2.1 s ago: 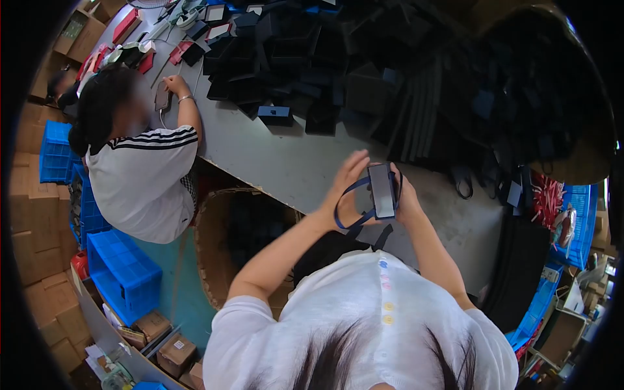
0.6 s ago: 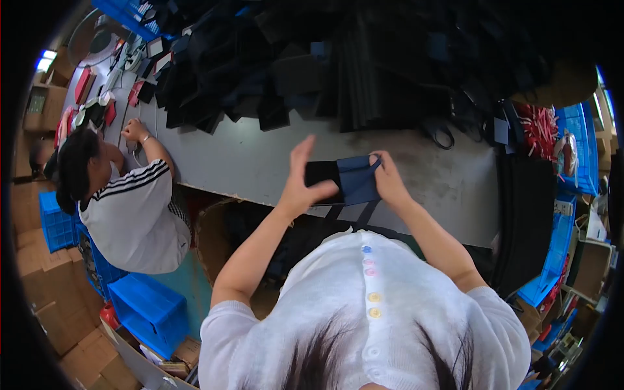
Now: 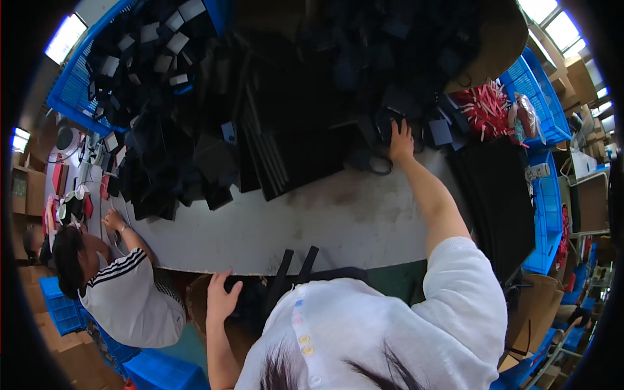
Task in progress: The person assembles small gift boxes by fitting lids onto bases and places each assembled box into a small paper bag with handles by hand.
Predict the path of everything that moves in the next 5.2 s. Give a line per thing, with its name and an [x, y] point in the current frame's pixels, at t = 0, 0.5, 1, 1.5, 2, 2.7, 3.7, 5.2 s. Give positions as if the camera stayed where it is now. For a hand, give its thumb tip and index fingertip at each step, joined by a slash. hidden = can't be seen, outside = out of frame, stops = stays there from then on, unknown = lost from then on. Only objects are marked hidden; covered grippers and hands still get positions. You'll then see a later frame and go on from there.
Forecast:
navy paper bag with handles: [389, 127] [405, 152] [333, 204] [299, 227] [286, 227] [328, 243] [315, 228] [304, 230]
small black gift box: hidden hidden hidden hidden hidden hidden [200, 226] [274, 255]
small black gift box: hidden hidden hidden hidden hidden hidden [177, 243] [197, 263]
left hand: [240, 284]/[232, 271] [310, 251]/[310, 234] [340, 234]/[329, 191] [317, 245]/[296, 200] [313, 247]/[286, 202] [340, 262]/[315, 217] [208, 236]/[192, 210] [280, 271]/[267, 231]
right hand: [391, 146]/[397, 119] [398, 178]/[409, 162] [357, 236]/[364, 208] [302, 204]/[292, 192] [291, 214]/[280, 192] [364, 199]/[363, 199] [321, 210]/[316, 212] [311, 207]/[313, 212]

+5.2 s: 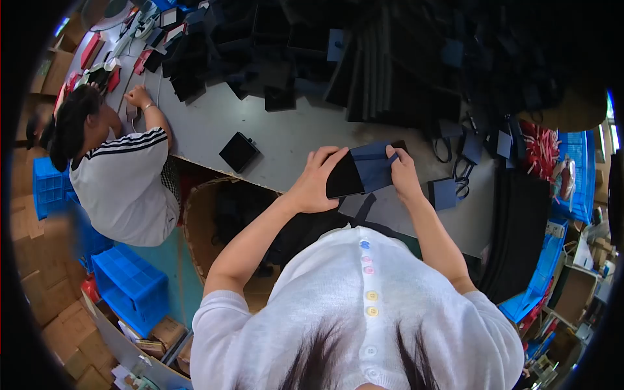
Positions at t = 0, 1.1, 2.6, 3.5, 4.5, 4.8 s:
navy paper bag with handles: [444, 193] [362, 199] [370, 185] [383, 228] [369, 233] [350, 215]
small black gift box: [239, 152] [239, 152] [239, 152] [290, 174] [270, 189] [267, 177]
left hand: [340, 197]/[350, 149] [358, 200]/[371, 178] [256, 164]/[234, 164] [288, 186]/[254, 128] [264, 206]/[235, 126] [281, 184]/[235, 130]
right hand: [392, 146]/[386, 152] [394, 220]/[395, 167] [367, 152]/[359, 159] [344, 179]/[340, 188] [336, 193]/[331, 203] [324, 176]/[320, 183]

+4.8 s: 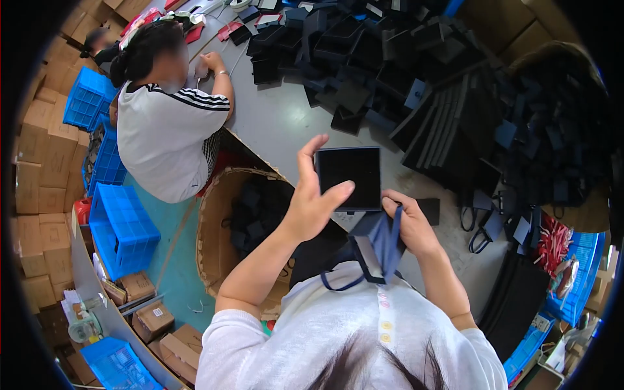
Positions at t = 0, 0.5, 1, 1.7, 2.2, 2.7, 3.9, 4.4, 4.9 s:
navy paper bag with handles: [377, 246] [386, 206] [401, 206] [383, 219] hidden hidden hidden hidden hidden
small black gift box: [349, 179] [338, 171] [371, 197] hidden hidden hidden hidden hidden hidden
navy paper bag with handles: hidden hidden hidden [493, 203] [487, 203] [452, 218] [392, 161] [449, 186] [417, 194]
small black gift box: hidden hidden hidden hidden hidden hidden hidden [369, 83] [352, 175]
left hand: [350, 191]/[326, 130] [342, 183]/[325, 152] [364, 217]/[374, 175] [387, 214]/[390, 182] [342, 219]/[341, 198] [413, 240]/[421, 202] [403, 207]/[387, 153] [375, 97]/[379, 94] [342, 194]/[346, 168]
right hand: [383, 200]/[374, 205] [403, 185]/[394, 194] [414, 184]/[407, 197] [395, 201]/[392, 202] [469, 203]/[493, 201] [415, 252]/[435, 202] [415, 165]/[410, 155] [461, 186]/[442, 179] [432, 188]/[417, 194]

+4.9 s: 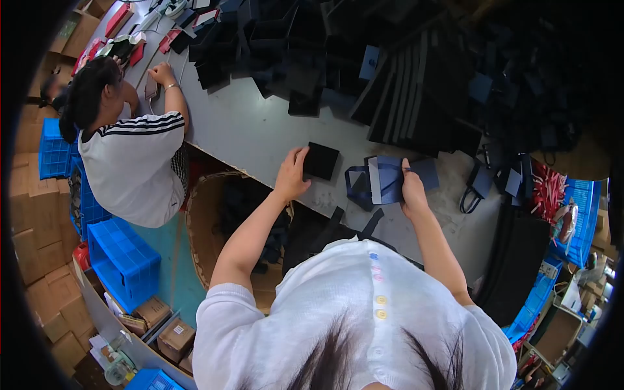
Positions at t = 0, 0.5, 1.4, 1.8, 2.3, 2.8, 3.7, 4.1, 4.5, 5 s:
navy paper bag with handles: [386, 179] [397, 188] hidden hidden hidden hidden hidden hidden hidden hidden
small black gift box: [320, 161] [343, 165] hidden hidden hidden hidden hidden hidden hidden hidden
navy paper bag with handles: [424, 175] [424, 175] [420, 170] [371, 190] [379, 157] [396, 162] [387, 191] [386, 197] [378, 197] [377, 199]
gift box base with white interior: hidden hidden hidden hidden hidden [217, 75] [264, 170] [264, 170] [264, 170] [274, 176]
black square foam insert: hidden hidden hidden hidden hidden hidden [315, 134] [302, 120] [286, 159] [295, 164]
small black gift box: hidden hidden hidden hidden hidden [254, 97] [264, 115] stops
left hand: [314, 182]/[312, 155] [338, 187]/[342, 143] [294, 205]/[286, 181] [380, 211]/[371, 158] [346, 174]/[329, 121] [263, 91]/[237, 84] [312, 167]/[295, 127] [308, 130]/[300, 107] [282, 157]/[279, 139] [295, 181]/[309, 154]
right hand: [407, 160]/[392, 168] [416, 166]/[402, 174] [416, 184]/[429, 157] [379, 182]/[381, 155] [383, 149]/[368, 151] [408, 148]/[394, 153] [401, 172]/[397, 170] [399, 179]/[396, 176] [390, 177]/[388, 175] [389, 179]/[389, 175]

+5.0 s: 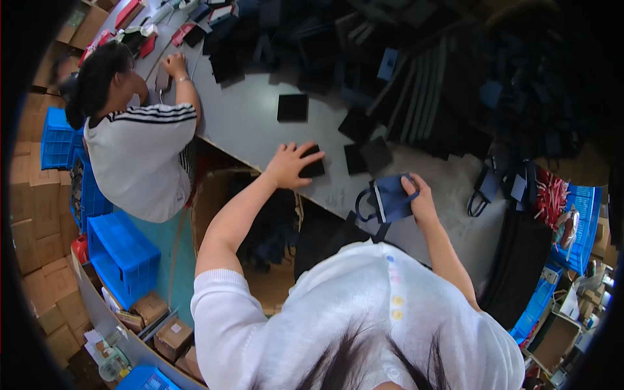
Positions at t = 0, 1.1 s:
gift box base with white interior: [311, 163] [296, 167]
black square foam insert: [311, 161] [297, 166]
left hand: [309, 179]/[325, 151] [304, 185]/[295, 161]

